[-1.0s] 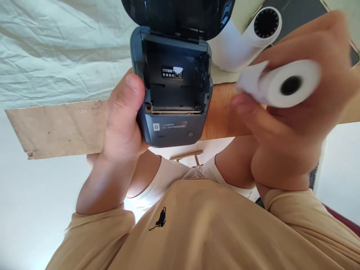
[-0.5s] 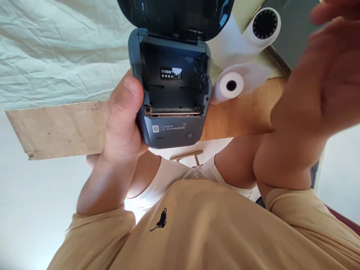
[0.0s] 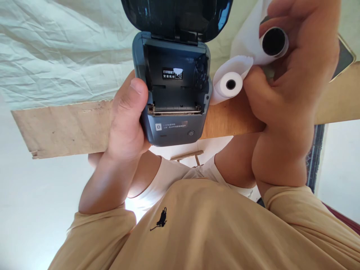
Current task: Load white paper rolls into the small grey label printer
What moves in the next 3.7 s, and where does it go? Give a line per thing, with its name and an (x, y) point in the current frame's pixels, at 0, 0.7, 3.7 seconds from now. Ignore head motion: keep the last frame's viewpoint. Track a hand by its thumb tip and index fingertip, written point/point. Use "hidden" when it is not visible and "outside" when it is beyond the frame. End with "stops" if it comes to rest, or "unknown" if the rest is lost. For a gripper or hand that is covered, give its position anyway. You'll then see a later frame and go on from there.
white paper roll with wide black core: (257, 42) (264, 58) (182, 124)
left hand: (138, 74)/(171, 64) (141, 73)/(179, 67) (160, 103)/(140, 35)

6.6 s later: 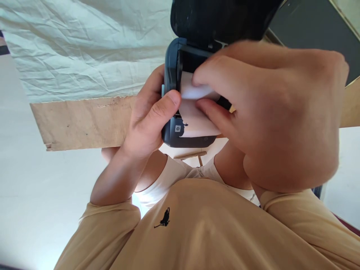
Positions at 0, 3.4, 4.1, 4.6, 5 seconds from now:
small grey label printer: (196, 86) hidden hidden (197, 87) (197, 79)
white paper roll with narrow core: hidden (243, 89) (255, 87) (215, 71) (197, 90)
white paper roll with wide black core: (198, 92) (283, 45) stops
right hand: (215, 85)/(205, 90) (228, 107)/(231, 76) (232, 104)/(239, 74) (215, 79)/(216, 51) (204, 105)/(205, 110)

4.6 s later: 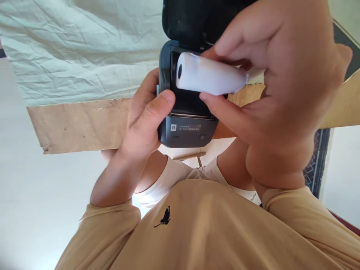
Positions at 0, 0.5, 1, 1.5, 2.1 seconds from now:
small grey label printer: (192, 90) (191, 82) (192, 85) (192, 93) (190, 91)
white paper roll with narrow core: (209, 74) (192, 94) (193, 98) (196, 124) (190, 125)
left hand: (176, 85)/(187, 72) (181, 87)/(180, 61) (186, 117)/(174, 52) (185, 119)/(177, 60) (186, 102)/(180, 73)
right hand: (209, 82)/(210, 55) (199, 108)/(200, 112) unknown

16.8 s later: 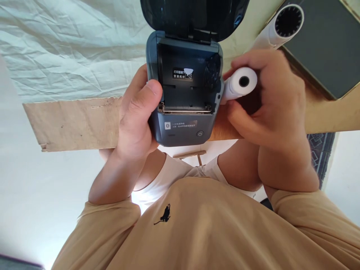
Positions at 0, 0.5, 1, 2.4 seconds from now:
white paper roll with narrow core: (239, 84) (239, 86) (205, 61) (193, 124)
right hand: (224, 106)/(225, 74) (230, 104)/(229, 74) (209, 79)/(193, 37) (210, 78)/(238, 106)

